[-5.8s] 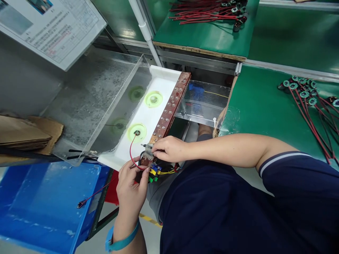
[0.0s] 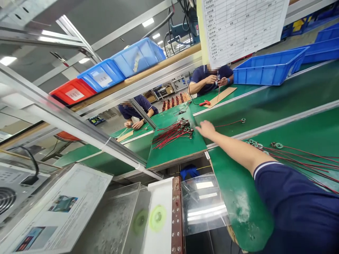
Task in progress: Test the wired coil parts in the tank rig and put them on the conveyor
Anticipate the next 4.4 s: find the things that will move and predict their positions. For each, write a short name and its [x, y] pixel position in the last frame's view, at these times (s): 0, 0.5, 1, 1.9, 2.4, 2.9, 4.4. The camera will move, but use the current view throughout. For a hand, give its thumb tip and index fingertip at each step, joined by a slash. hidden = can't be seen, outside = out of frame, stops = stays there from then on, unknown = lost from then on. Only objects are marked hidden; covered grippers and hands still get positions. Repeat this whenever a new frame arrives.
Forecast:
coil part with red wire: [233, 123] [223, 124] [204, 125] outside outside outside outside

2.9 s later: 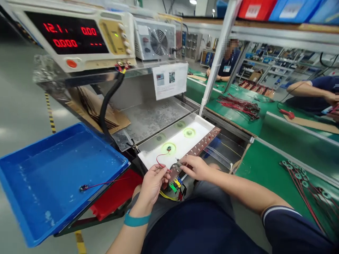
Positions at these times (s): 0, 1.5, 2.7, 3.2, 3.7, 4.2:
coil part with red wire: [160, 155] [171, 153] stops
left hand: [168, 167]/[164, 167] [176, 174]/[173, 176] [176, 177]/[176, 178] stops
right hand: [181, 167]/[180, 164] [178, 172]/[177, 171] [180, 165]/[177, 157] [180, 165]/[177, 161] [180, 165]/[178, 164] [181, 166]/[178, 165]

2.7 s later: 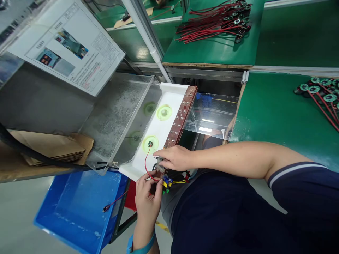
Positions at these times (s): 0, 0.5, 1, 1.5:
right hand: [159, 164]/[153, 155] [160, 164]/[156, 160] [161, 163]/[159, 162] [161, 164]/[159, 163]

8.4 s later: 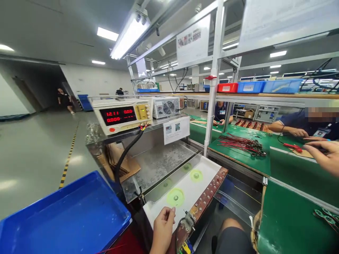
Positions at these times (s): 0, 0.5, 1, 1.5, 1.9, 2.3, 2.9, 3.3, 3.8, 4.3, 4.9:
coil part with red wire: hidden [188, 194] [180, 213] [179, 214] [172, 206] [180, 203] [181, 201] [180, 200] [182, 204] [185, 205] [185, 206]
left hand: [175, 208]/[173, 218] [195, 231]/[195, 227] [179, 243]/[182, 244] [176, 235]/[176, 235] [176, 223]/[172, 227] [184, 223]/[176, 227] [184, 227]/[176, 231] [185, 230]/[175, 229] [187, 239]/[181, 231] [188, 239]/[186, 230] [188, 241]/[186, 234]
right hand: [306, 149]/[307, 147] [187, 174]/[182, 175] [179, 199]/[175, 198] [177, 199]/[175, 198] [198, 193]/[196, 192] [194, 193]/[192, 192] [194, 191]/[193, 192] stops

